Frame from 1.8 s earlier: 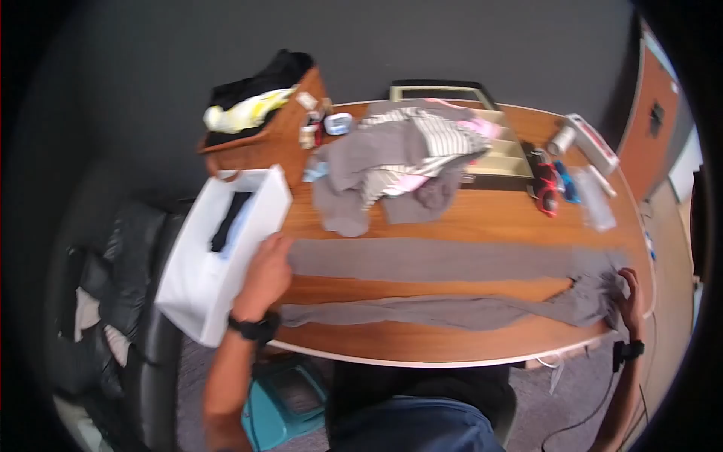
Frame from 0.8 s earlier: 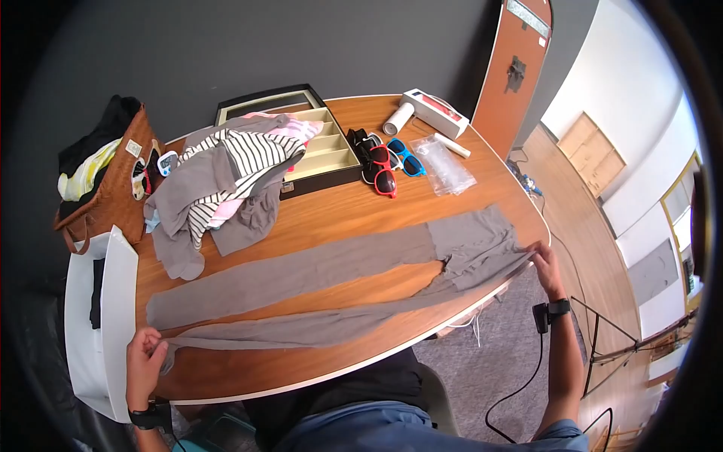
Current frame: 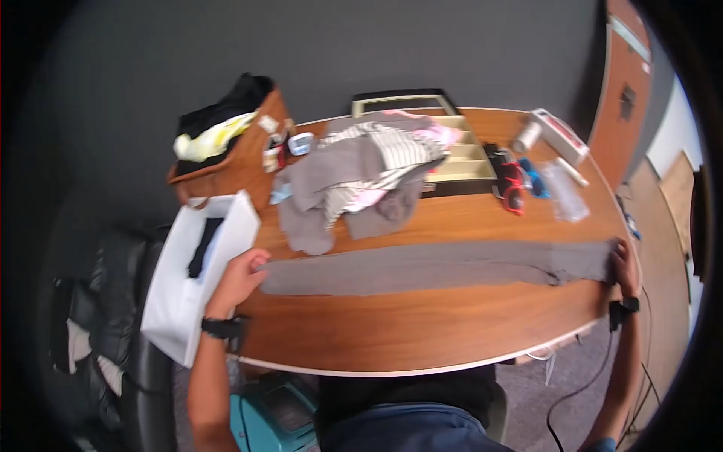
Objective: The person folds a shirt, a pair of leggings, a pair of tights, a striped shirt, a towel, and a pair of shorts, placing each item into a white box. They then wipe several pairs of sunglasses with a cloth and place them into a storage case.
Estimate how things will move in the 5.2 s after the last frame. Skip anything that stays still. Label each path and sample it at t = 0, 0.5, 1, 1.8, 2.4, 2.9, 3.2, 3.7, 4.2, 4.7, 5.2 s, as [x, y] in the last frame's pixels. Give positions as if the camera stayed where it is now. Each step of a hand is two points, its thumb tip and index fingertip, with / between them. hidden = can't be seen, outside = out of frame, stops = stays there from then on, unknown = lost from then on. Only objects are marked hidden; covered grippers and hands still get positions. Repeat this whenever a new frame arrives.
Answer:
gray tights: [435, 267] [422, 270] [426, 273] [449, 274] [472, 270] [470, 271] [477, 272] [477, 276] [492, 288] [444, 296] [394, 281]
left hand: [265, 274]/[266, 260] [248, 265]/[253, 258] [259, 269]/[260, 268] [268, 279]/[266, 262] [456, 254]/[451, 250] [457, 256]/[449, 253] [459, 253]/[452, 248] [463, 294]/[460, 285] [482, 284]/[484, 279] [429, 277]/[437, 263] [315, 258]/[319, 247]
right hand: [615, 254]/[617, 240] [616, 254]/[617, 241] [616, 252]/[617, 240] [607, 268]/[612, 265] [553, 283]/[554, 277] [561, 285]/[561, 283] [563, 292]/[562, 285] [607, 270]/[612, 268] [624, 228]/[630, 200] [479, 277]/[481, 227] [492, 312]/[479, 292]

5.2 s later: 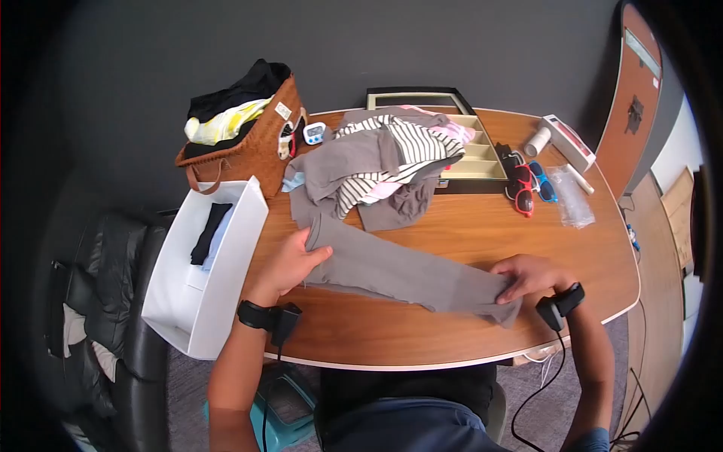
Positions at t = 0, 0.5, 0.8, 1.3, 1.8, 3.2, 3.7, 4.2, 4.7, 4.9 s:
gray tights: [409, 275] [411, 283] [419, 285] [443, 296] [433, 299] [397, 308] [342, 316] [165, 265] [192, 289] [194, 283]
left hand: [331, 248]/[335, 237] [321, 260]/[306, 237] [332, 271]/[319, 244] [365, 284]/[360, 266] [382, 293]/[384, 283] [384, 303]/[371, 261] [336, 312]/[336, 293] [161, 260]/[163, 248] [203, 287]/[194, 271] [205, 297]/[198, 274]
right hand: [502, 309]/[489, 289] [516, 276]/[525, 251] [517, 290]/[519, 263] [498, 251]/[487, 211] [496, 274]/[505, 269] [411, 306]/[415, 293] [362, 296]/[360, 272] [371, 289]/[367, 282] [371, 292]/[367, 285] [372, 293]/[368, 288]

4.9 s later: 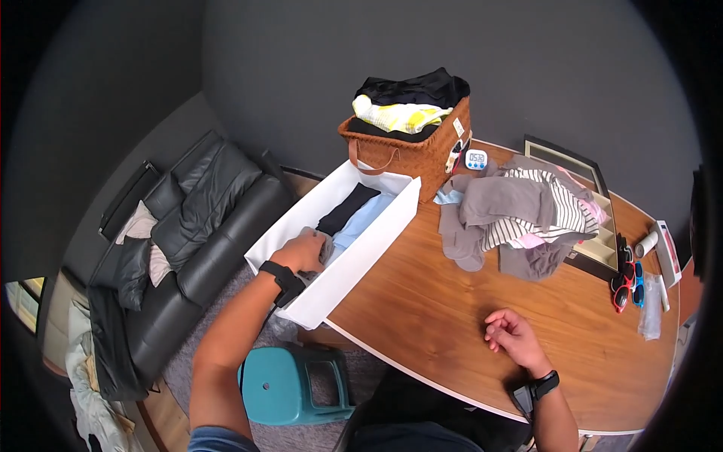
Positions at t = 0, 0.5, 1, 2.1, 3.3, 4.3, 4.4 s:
mauve-gray tights: [497, 203] [497, 203] [485, 197] [500, 283] [544, 339] [536, 330] [532, 328]
left hand: [321, 266]/[321, 242] [370, 222]/[366, 209] [544, 217]/[543, 202] [466, 285]/[468, 280] [510, 305]/[510, 304] [428, 267]/[434, 256] [430, 268]/[433, 257]
right hand: [491, 329]/[488, 323] [489, 329]/[480, 328] [496, 331]/[489, 328] [567, 343]/[566, 333] [660, 372]/[661, 358] [650, 380]/[650, 376] [651, 382]/[651, 378]

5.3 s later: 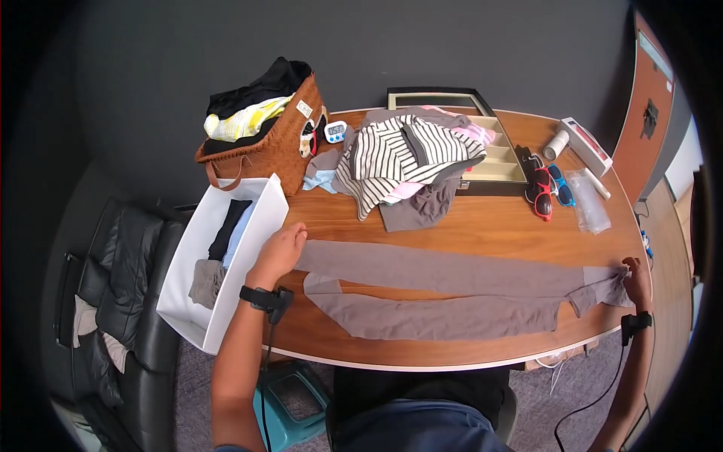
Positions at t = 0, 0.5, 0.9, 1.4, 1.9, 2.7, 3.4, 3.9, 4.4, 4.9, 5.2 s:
mauve-gray tights: [452, 273] [489, 284] [494, 285] [493, 280] [498, 279] [487, 275] [488, 267] [478, 268] [449, 268] [490, 268] [501, 272]
left hand: [304, 240]/[302, 231] [316, 302]/[326, 291] [302, 292]/[303, 282] [312, 259]/[312, 252] [311, 261]/[312, 250] [306, 256]/[310, 247] [296, 249]/[303, 249] [302, 248]/[305, 256] [301, 253]/[300, 258] [297, 253]/[292, 241] [324, 264]/[322, 257]
right hand: [631, 281]/[628, 264] [631, 286]/[626, 269] [626, 282]/[624, 276] [625, 279]/[626, 272] [599, 299]/[597, 290] [561, 303]/[560, 285] [586, 250]/[583, 252] [561, 265]/[563, 258] [569, 266]/[569, 259] [636, 276]/[644, 272] [632, 298]/[636, 307]

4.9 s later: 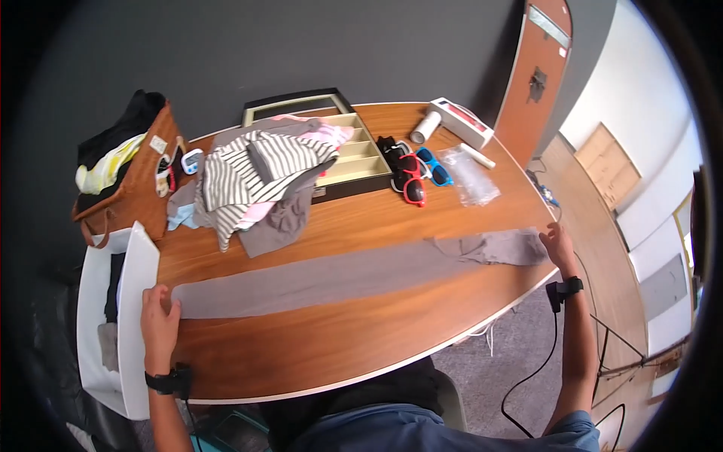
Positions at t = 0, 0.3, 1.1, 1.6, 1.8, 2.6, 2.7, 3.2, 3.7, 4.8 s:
mauve-gray tights: [361, 272] [380, 271] [389, 298] [322, 312] [309, 307] [327, 322] [299, 338] [322, 322] [289, 342] [112, 364]
left hand: [172, 301]/[163, 290] [198, 306]/[195, 299] [266, 313]/[281, 300] [264, 311]/[270, 294] [222, 310]/[228, 295] [254, 334]/[243, 311] [252, 333]/[242, 311] [294, 346]/[296, 338] [280, 332]/[286, 325] [119, 353]/[116, 329]
right hand: [542, 234]/[550, 227] [544, 254]/[552, 260] [479, 237]/[488, 208] [402, 273]/[403, 243] [428, 272]/[440, 255] [404, 249]/[398, 219] [337, 303]/[325, 268] [387, 289]/[404, 276] [312, 349]/[311, 326] [252, 350]/[236, 318]

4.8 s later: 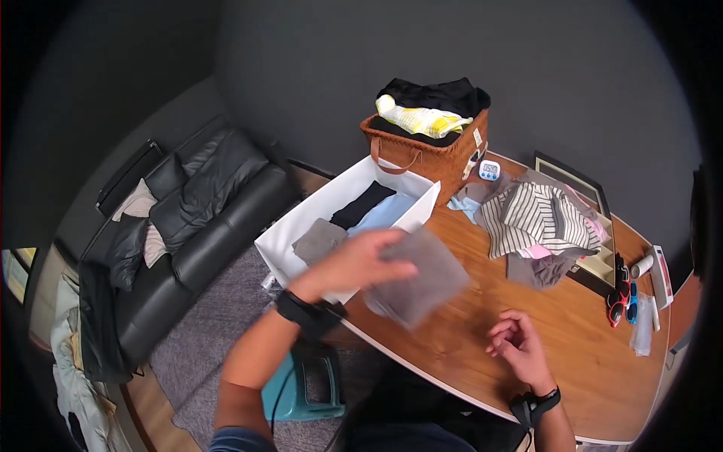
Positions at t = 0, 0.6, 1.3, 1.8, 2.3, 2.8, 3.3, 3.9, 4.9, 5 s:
mauve-gray tights: [418, 277] [338, 255] [345, 257] stops
striped shirt with gray collar: [537, 219] [537, 219] [537, 219] [550, 220] [560, 226] [547, 265] [579, 303] [507, 357] [509, 348] [511, 347]
left hand: [412, 271]/[415, 250] [339, 267]/[336, 250] [410, 209]/[410, 205] [565, 238]/[569, 228] [632, 191]/[626, 189] [635, 155]/[629, 160] [564, 120]/[567, 124] [443, 299]/[434, 301] [502, 286]/[495, 277] [500, 288]/[495, 281]
right hand: [495, 343]/[503, 315] [489, 345]/[492, 323] [492, 343]/[482, 339] [498, 339]/[491, 333] [562, 297]/[579, 277] [522, 364]/[548, 320] unknown

